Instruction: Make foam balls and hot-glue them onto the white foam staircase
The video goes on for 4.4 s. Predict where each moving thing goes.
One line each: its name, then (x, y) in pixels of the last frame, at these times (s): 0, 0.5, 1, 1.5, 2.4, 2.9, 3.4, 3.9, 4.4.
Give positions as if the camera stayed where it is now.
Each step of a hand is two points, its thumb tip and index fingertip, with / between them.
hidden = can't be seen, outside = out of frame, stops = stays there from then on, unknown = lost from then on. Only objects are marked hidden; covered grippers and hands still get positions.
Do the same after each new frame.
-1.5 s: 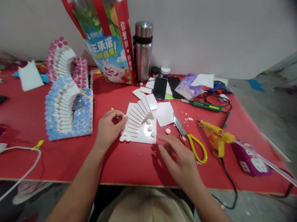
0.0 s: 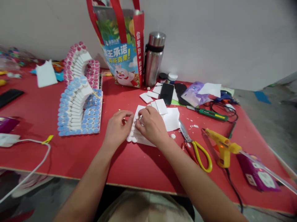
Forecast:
small white foam ball: (137, 121) (137, 123) (139, 129) (138, 130) (139, 131) (138, 130) (138, 131) hidden hidden
left hand: (132, 115)/(133, 115) (134, 123)/(136, 122) (137, 127)/(135, 132) (138, 128)/(135, 132) (139, 130)/(136, 132) (140, 135)/(136, 128) (141, 135)/(136, 128) stops
right hand: (139, 119)/(138, 117) (145, 128)/(145, 124) (140, 134)/(141, 130) (139, 134)/(139, 129) (139, 132)/(138, 131) (140, 132)/(139, 131) (142, 131)/(138, 129) (140, 132)/(139, 133) (139, 131)/(140, 133)

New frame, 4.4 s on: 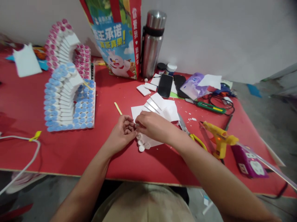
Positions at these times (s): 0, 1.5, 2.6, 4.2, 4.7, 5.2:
white foam staircase: (149, 119) (155, 119) (157, 126) (157, 119) stops
small white foam ball: hidden hidden (172, 134) (168, 130) (182, 132) (183, 137)
left hand: (140, 131)/(132, 122) (141, 123)/(136, 121) (140, 116)/(140, 119) unknown
right hand: (137, 125)/(138, 126) (146, 124)/(144, 121) (180, 128)/(180, 131) (167, 133)/(168, 129) (182, 134)/(176, 130) (187, 138)/(177, 137)

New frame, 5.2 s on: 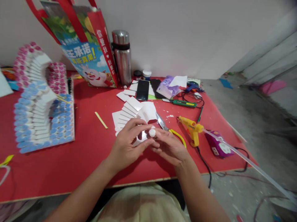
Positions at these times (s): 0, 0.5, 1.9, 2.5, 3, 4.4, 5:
yellow hot glue gun: (193, 127) (193, 127) (193, 127) (192, 128) (195, 126) (148, 115) (148, 117)
small white foam ball: (152, 133) (153, 132) (145, 144) (149, 145) (143, 135) (119, 110) (121, 111)
left hand: (151, 139)/(153, 127) (150, 138)/(152, 131) (142, 148)/(148, 142) (149, 147)/(153, 145) (143, 139)/(146, 132) (120, 112)/(120, 109) (120, 114)/(120, 109)
right hand: (156, 132)/(150, 133) (152, 136)/(150, 131) (143, 144)/(145, 148) (194, 139)/(200, 139) (188, 130)/(191, 137) (141, 118)/(144, 130) (139, 119)/(145, 132)

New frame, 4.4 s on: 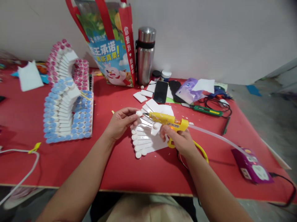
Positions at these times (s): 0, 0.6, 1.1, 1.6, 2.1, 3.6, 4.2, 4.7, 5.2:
yellow hot glue gun: (171, 123) (169, 124) (170, 124) (169, 124) (169, 124) (179, 118) (186, 119) (217, 131) (216, 132)
small white foam ball: (139, 113) (140, 114) (140, 114) (139, 114) (139, 113) (135, 126) stops
left hand: (140, 116)/(139, 111) (140, 117)/(138, 112) (140, 117)/(139, 113) (140, 117)/(138, 112) (139, 117)/(137, 111) (135, 127)/(136, 125) stops
right hand: (163, 125)/(163, 138) (160, 126)/(164, 139) (161, 126)/(165, 139) (161, 127)/(165, 139) (160, 126)/(165, 139) (171, 120)/(173, 134) (177, 120)/(177, 134) (207, 130)/(206, 133) (206, 143)/(214, 146)

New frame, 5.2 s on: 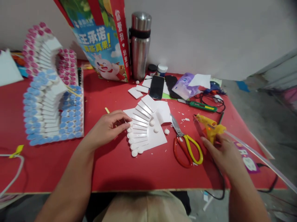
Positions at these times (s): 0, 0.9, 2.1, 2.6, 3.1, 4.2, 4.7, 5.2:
left hand: (130, 123)/(131, 123) (131, 124)/(128, 120) (132, 130)/(126, 127) (132, 130)/(126, 128) (131, 132)/(126, 128) (132, 122)/(132, 124) (130, 124)/(131, 122) (133, 127)/(134, 123)
right hand: (201, 139)/(208, 141) (132, 126)/(131, 123) (132, 123)/(132, 124) (134, 126)/(130, 122) (132, 124)/(131, 125) (133, 124)/(132, 124) (137, 124)/(132, 119) (136, 126)/(131, 123)

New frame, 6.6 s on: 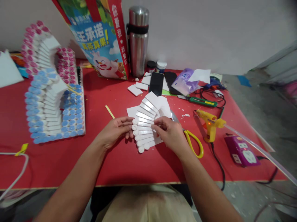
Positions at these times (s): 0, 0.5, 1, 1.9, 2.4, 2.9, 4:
right hand: (154, 126)/(155, 125) (153, 122)/(154, 120) (151, 126)/(154, 127) (145, 123)/(136, 119) (138, 124)/(133, 125) (140, 124)/(135, 126) (139, 124)/(138, 123)

